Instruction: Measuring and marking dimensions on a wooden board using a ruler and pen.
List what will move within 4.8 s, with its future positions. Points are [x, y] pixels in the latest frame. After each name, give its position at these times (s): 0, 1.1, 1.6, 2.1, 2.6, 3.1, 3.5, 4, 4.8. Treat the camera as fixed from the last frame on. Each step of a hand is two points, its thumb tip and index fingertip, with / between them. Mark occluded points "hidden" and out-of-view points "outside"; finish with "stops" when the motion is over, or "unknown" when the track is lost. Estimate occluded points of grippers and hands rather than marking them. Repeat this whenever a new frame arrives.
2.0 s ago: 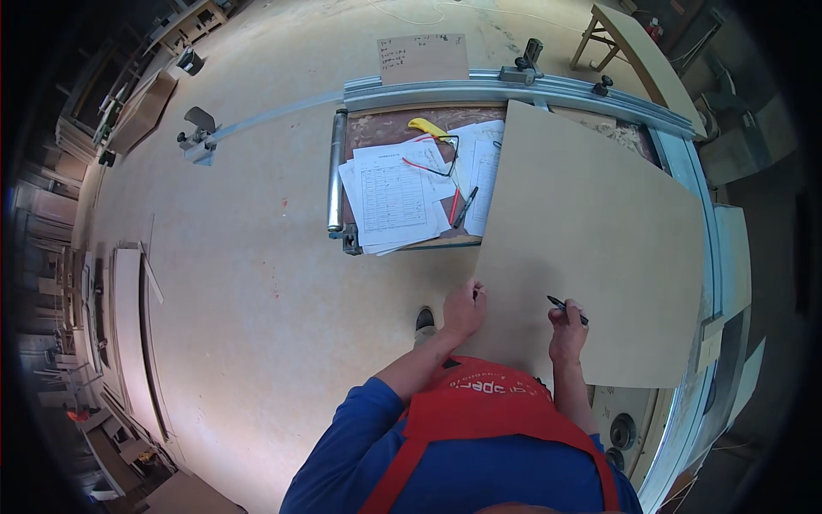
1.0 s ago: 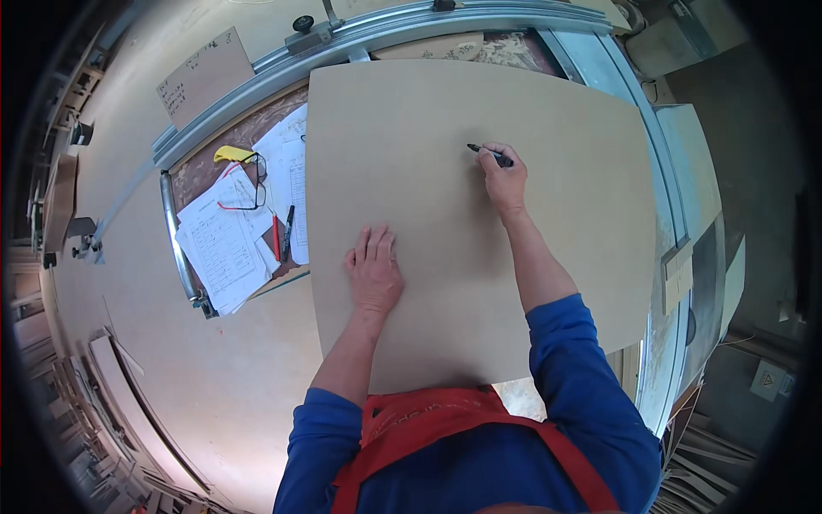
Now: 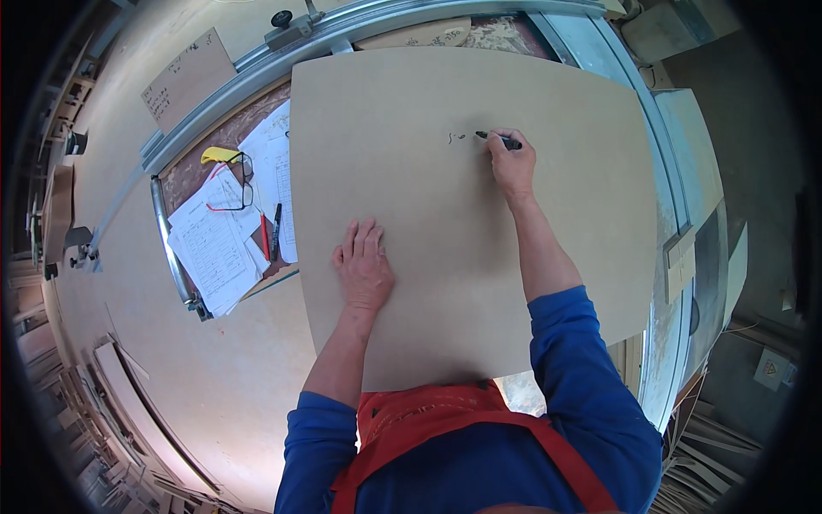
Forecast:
black marker pen: [500, 139] [530, 141] [547, 137] [552, 138] [554, 137] [555, 138] [554, 141] stops
left hand: [377, 249]/[378, 229] [373, 257]/[372, 243] [232, 273]/[232, 267] unknown
right hand: [491, 135]/[490, 136] [531, 138]/[521, 140] [548, 131]/[536, 130] [555, 131]/[543, 130] [557, 132]/[543, 129] [560, 134]/[545, 130] [559, 136]/[546, 133] stops

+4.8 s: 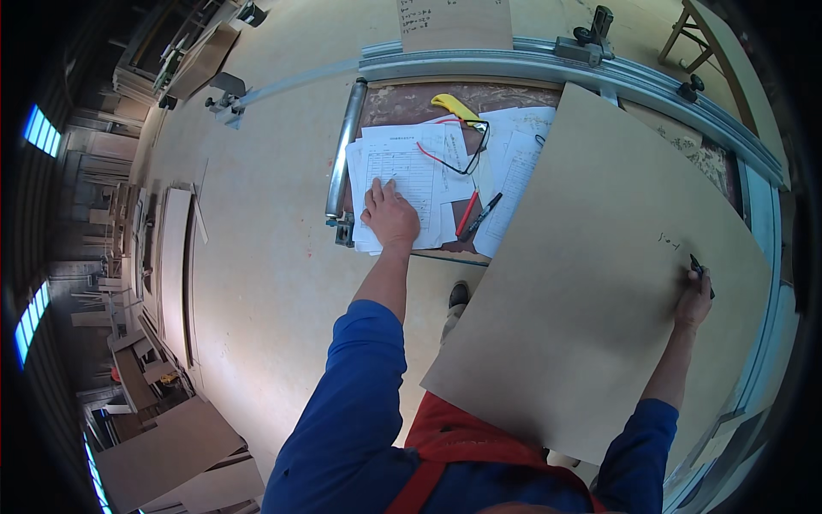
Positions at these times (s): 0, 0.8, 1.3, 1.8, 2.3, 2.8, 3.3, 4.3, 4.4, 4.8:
black marker pen: [701, 275] [691, 268] [684, 258] [685, 264] [689, 265] [691, 266] [693, 268] [698, 272] stops
left hand: [398, 196]/[391, 182] [388, 185]/[383, 172] [382, 183]/[377, 170] [383, 181]/[377, 168] [381, 181]/[373, 166] stops
right hand: [706, 274]/[699, 265] [691, 261]/[689, 261] [686, 252]/[683, 253] [685, 255]/[682, 257] [687, 257]/[684, 259] [690, 260]/[687, 261] [692, 260]/[689, 261] [698, 264]/[695, 264] stops

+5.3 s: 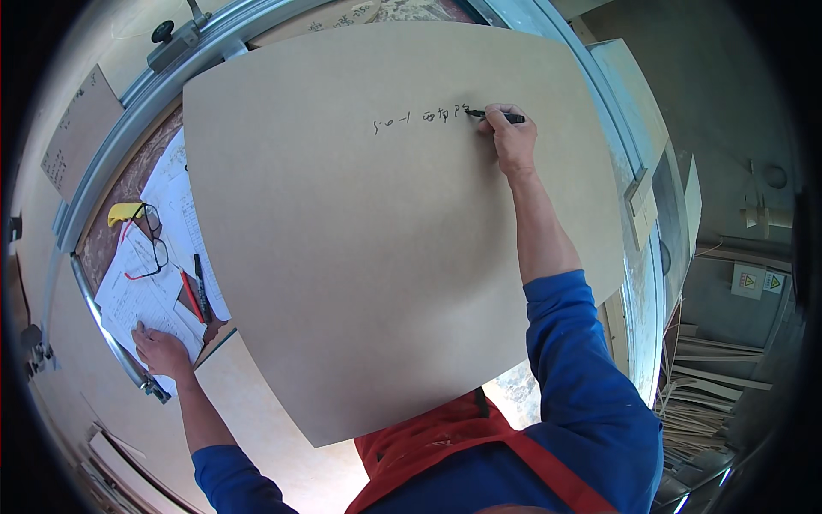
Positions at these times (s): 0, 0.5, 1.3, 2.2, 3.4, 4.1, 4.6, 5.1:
black marker pen: [497, 116] [500, 114] [505, 110] [516, 109] [456, 167] [438, 162] [445, 165] [454, 158]
right hand: [489, 109]/[487, 112] [492, 110]/[491, 112] [500, 103]/[499, 106] [511, 103]/[509, 106] [445, 160]/[442, 158] [428, 158]/[427, 160] [435, 156]/[434, 160] [448, 151]/[447, 154]

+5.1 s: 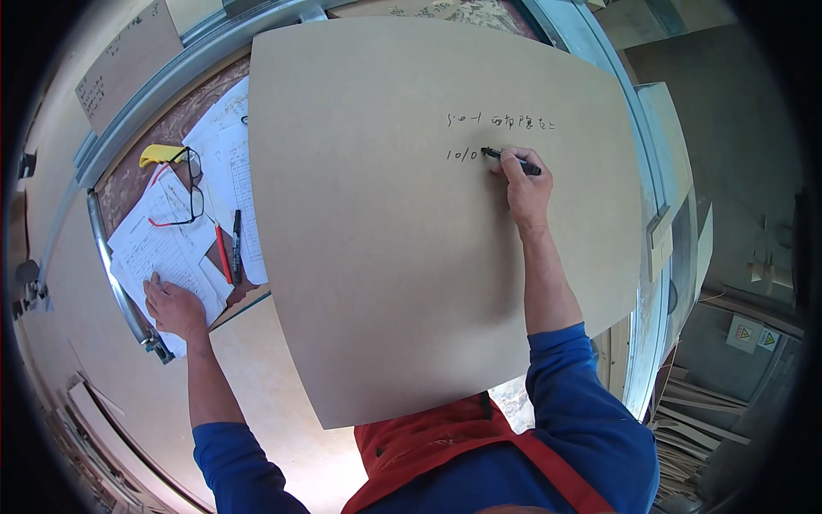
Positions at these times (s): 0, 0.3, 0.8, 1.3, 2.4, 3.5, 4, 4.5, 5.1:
black marker pen: [512, 161] [533, 165] [534, 160] [518, 165] [414, 349] [363, 477] [381, 479] [397, 478] [403, 379]
left hand: [163, 285]/[153, 275] [163, 282]/[153, 272] [161, 285]/[148, 275] [145, 309]/[132, 299] [185, 283]/[167, 273] [342, 458]/[323, 429] [359, 470]/[356, 449] [367, 489]/[369, 469] [365, 385]/[369, 375]
right hand: [509, 154]/[506, 156] [529, 157]/[526, 158] [530, 153]/[527, 154] [512, 159]/[510, 158] [396, 351]/[409, 327] [364, 470]/[362, 473] [393, 485]/[381, 483] [415, 458]/[407, 465] [424, 349]/[413, 365]

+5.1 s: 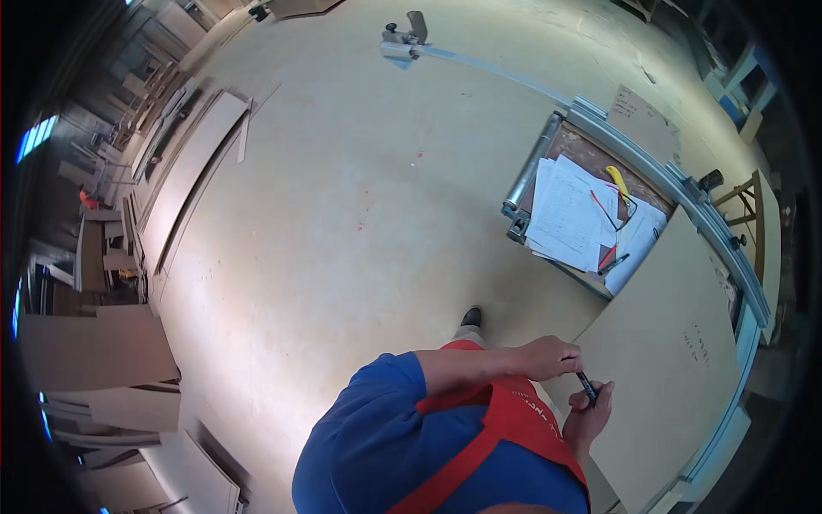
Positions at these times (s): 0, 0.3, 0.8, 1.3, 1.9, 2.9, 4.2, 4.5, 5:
black marker pen: [586, 384] [580, 339] [544, 363] [520, 376] [367, 433] [265, 500] [223, 510] [214, 507] [211, 501]
left hand: [578, 361]/[569, 364] [560, 332]/[556, 338] [519, 368]/[524, 384] [505, 395]/[501, 392] [372, 456]/[375, 452] [272, 511]/[277, 511] outside outside outside
right hand: [616, 379]/[594, 384] [604, 317]/[590, 333] [554, 334]/[550, 351] [526, 345]/[524, 360] [352, 410]/[367, 423] [260, 497]/[271, 501] [223, 512]/[225, 512] [211, 506]/[215, 507] [210, 501]/[212, 502]

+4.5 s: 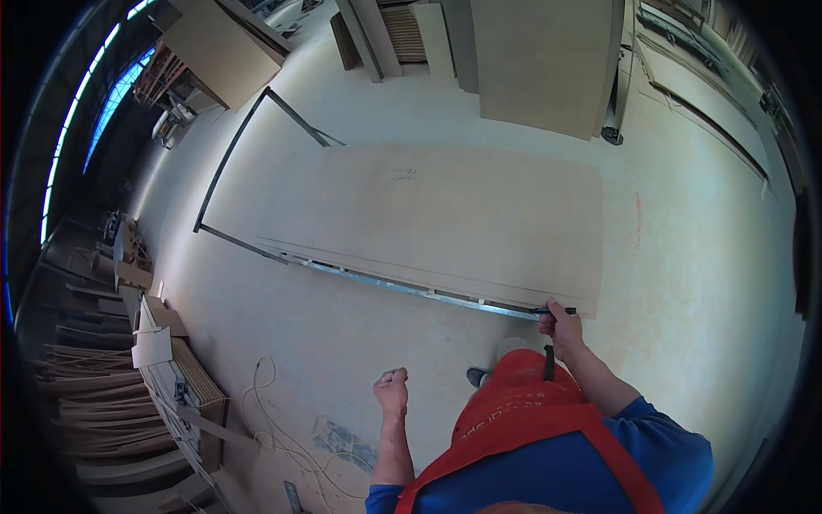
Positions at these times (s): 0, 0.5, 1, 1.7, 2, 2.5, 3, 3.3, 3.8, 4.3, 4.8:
black marker pen: [556, 311] [471, 260] [493, 213] [446, 185] [436, 178] [435, 177] [438, 176] [438, 176] [445, 173] stops
left hand: [405, 372]/[407, 380] [392, 366]/[390, 365] [363, 275]/[363, 279] [399, 230]/[387, 221] stops
right hand: [552, 301]/[546, 310] [467, 255]/[465, 259] [486, 210]/[490, 211] [441, 183]/[445, 184] [431, 176]/[435, 177] [432, 175]/[434, 176] [433, 175]/[435, 176] [434, 175]/[436, 176] [440, 172]/[440, 172] stops

